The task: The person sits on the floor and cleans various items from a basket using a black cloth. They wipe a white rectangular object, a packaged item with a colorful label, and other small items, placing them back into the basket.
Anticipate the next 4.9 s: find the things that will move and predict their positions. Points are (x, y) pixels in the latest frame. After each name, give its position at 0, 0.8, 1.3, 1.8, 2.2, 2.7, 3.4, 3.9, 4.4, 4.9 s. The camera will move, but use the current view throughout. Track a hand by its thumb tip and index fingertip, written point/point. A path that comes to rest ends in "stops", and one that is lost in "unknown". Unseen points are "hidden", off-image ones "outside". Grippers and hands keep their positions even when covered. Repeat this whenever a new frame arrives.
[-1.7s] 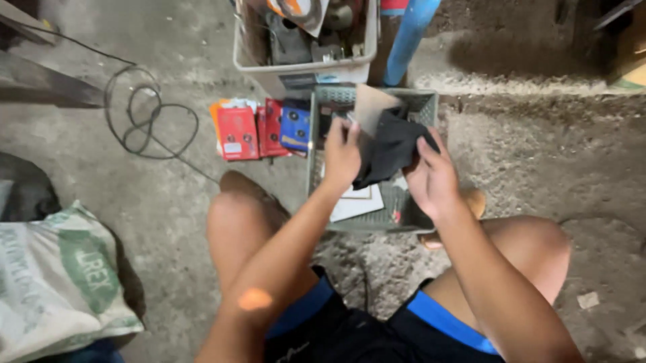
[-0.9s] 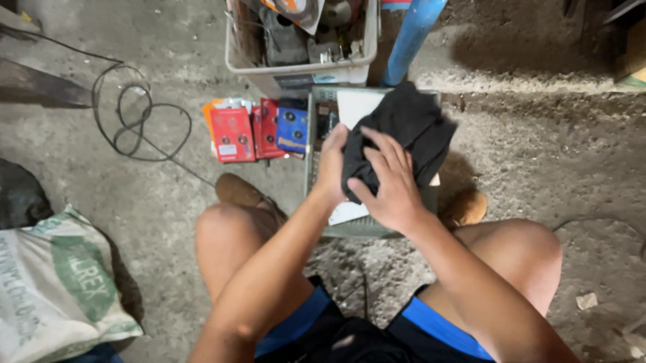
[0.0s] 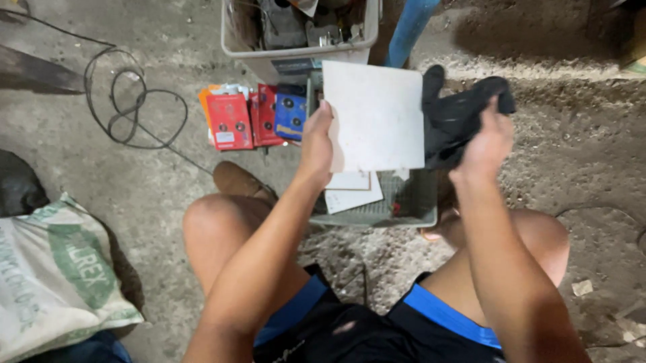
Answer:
black cloth: (459, 119) (426, 139) (368, 138) (394, 121) (390, 129) (350, 151) (353, 157) (343, 148) (433, 120) (372, 149)
colorful ring-part package with white back: (373, 117) (371, 111) (381, 115) (350, 116) (354, 126) (365, 128) (361, 126) (359, 114) (346, 106) (367, 120)
left hand: (323, 102)/(339, 105) (337, 113)/(350, 116) (327, 107)/(350, 114) (306, 103)/(323, 111) (307, 110)/(325, 121) (314, 119)/(337, 122) (308, 128)/(326, 125) (301, 123)/(319, 116) (289, 111)/(316, 106) (322, 119)/(337, 115)
right hand: (485, 88)/(466, 109) (453, 119)/(456, 101) (375, 182)/(365, 160) (389, 166)/(390, 140) (398, 166)/(391, 147) (373, 197)/(353, 171) (371, 209)/(351, 184) (360, 209)/(346, 175) (428, 136)/(440, 110) (366, 170)/(378, 142)

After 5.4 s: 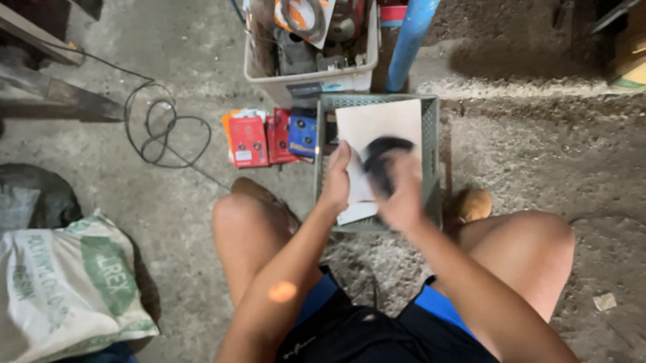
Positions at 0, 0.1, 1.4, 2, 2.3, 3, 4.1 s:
black cloth: (383, 161) (367, 173) (388, 156) (378, 164) (380, 155) (399, 164) (422, 166)
colorful ring-part package with white back: (378, 144) (383, 145) (392, 162) (386, 149) (383, 146) (379, 162) (378, 158)
left hand: (345, 143)/(357, 142) (338, 145)/(350, 144) (363, 157)/(374, 161) (352, 145)/(364, 148) (347, 149)/(361, 157) (351, 147)/(363, 153) (347, 142)/(351, 144)
right hand: (378, 184)/(386, 161) (373, 208)/(367, 173) (381, 167)/(396, 133) (372, 188)/(374, 152) (372, 176)/(376, 143) (385, 175)/(400, 138) (410, 165)/(437, 138)

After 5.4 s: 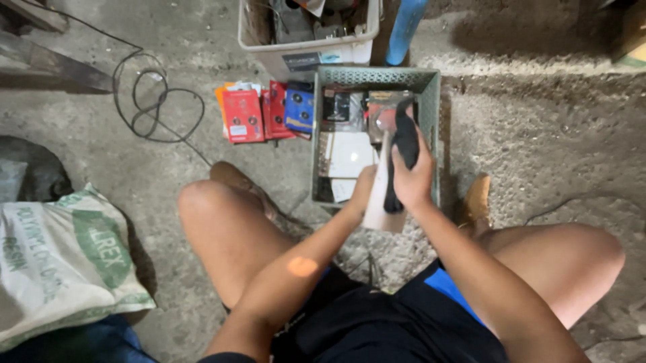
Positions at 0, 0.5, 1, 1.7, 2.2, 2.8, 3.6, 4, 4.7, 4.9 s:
black cloth: (404, 149) (403, 150) (385, 196) (451, 168) (404, 163) (395, 176) (395, 180) (404, 180) (398, 191) (406, 196)
colorful ring-part package with white back: (383, 182) (378, 173) (372, 136) (382, 140) (380, 153) (380, 149) (376, 156) (386, 124) (379, 142) (386, 143)
left hand: (368, 164)/(363, 150) (375, 155)/(381, 158) (373, 135)/(363, 135) (343, 124)/(352, 139) (373, 144)/(382, 141) (358, 137)/(366, 143) (357, 143)/(367, 143) (372, 160)/(368, 147) (370, 155)/(374, 144) (383, 149)/(385, 143)
right hand: (386, 149)/(406, 124) (389, 157)/(395, 156) (360, 184)/(378, 168) (430, 151)/(443, 142) (391, 170)/(403, 139) (394, 189)/(383, 166) (391, 193)/(382, 164) (396, 162)/(395, 165) (377, 187)/(386, 167) (386, 185)/(402, 170)

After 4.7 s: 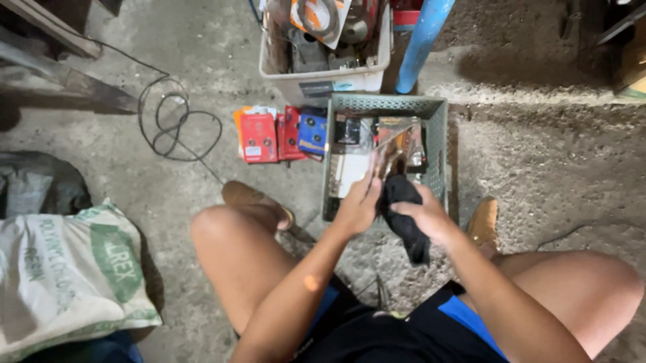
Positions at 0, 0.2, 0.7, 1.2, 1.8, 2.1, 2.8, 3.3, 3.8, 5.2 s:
black cloth: (405, 212) (412, 217) (408, 205) (403, 205) (410, 209) (406, 176) (412, 181) (417, 180) (405, 194) (426, 182)
colorful ring-part package with white back: (387, 164) (393, 166) (391, 166) (384, 174) (394, 178) (390, 188) (390, 202) (391, 195) (388, 206) (396, 199)
left hand: (378, 177)/(382, 166) (390, 171)/(392, 166) (377, 171)/(382, 164) (362, 170)/(372, 170) (372, 176)/(382, 177) (390, 176)/(394, 171) (390, 187)/(398, 185) (386, 185)/(394, 178) (391, 182)/(397, 176) (391, 189)/(398, 198)
right hand: (384, 207)/(393, 188) (392, 206)/(408, 191) (396, 208)/(395, 184) (394, 216)/(389, 185) (401, 221)/(392, 193) (410, 198)/(405, 168) (407, 194)/(405, 174) (408, 189)/(411, 170) (402, 206)/(400, 181) (414, 189)/(426, 171)

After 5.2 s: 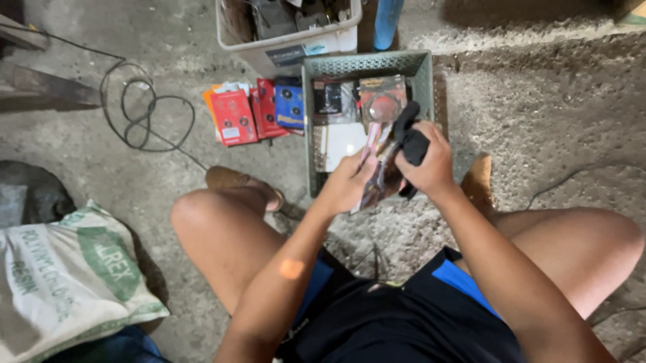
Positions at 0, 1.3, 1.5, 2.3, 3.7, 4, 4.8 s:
black cloth: (411, 144) (398, 151) (394, 153) (377, 174) (394, 160) (386, 158) (365, 144)
colorful ring-part package with white back: (378, 166) (366, 171) (361, 175) (357, 189) (366, 172) (359, 171) (343, 167)
left hand: (373, 156)/(381, 164) (363, 154)/(378, 167) (359, 153)/(370, 175) (353, 175)/(376, 138) (363, 145)/(386, 129) (355, 156)/(370, 132) (339, 144)/(351, 152)
right hand: (398, 152)/(409, 132) (384, 172)/(399, 153) (382, 174)/(394, 154) (374, 191)/(377, 162) (378, 178)/(387, 161) (376, 178)/(386, 163) (361, 165)/(364, 145)

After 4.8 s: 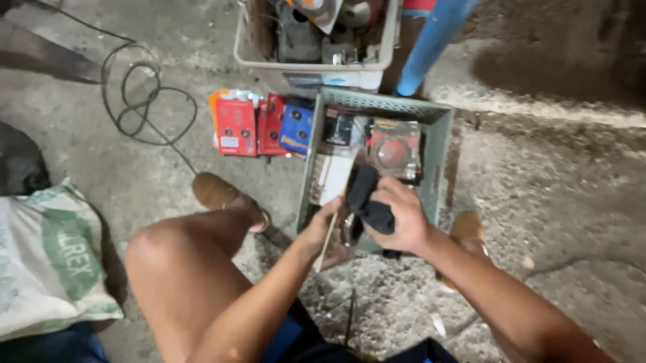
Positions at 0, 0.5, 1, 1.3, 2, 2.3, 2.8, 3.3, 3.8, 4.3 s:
black cloth: (368, 202) (358, 201) (374, 214) (369, 208) (352, 178) (392, 198) (394, 214) (394, 231) (394, 226) (377, 222)
colorful ring-part package with white back: (341, 217) (330, 217) (343, 232) (338, 220) (330, 211) (359, 223) (357, 220) (353, 217) (348, 207) (335, 191)
left hand: (340, 193)/(352, 201) (330, 203)/(351, 184) (341, 212)/(366, 191) (338, 207)/(363, 191) (319, 201)/(340, 203) (351, 205)/(350, 223) (334, 204)/(351, 217) (339, 202)/(370, 175) (332, 192)/(356, 185) (308, 177)/(337, 165)
right hand: (360, 223)/(367, 203) (355, 214)/(355, 202) (373, 229)/(371, 213) (365, 223)/(363, 209) (352, 199)/(349, 170) (377, 213)/(386, 183) (378, 223)/(386, 204) (373, 207)/(383, 211) (364, 203)/(374, 197) (348, 197)/(364, 189)

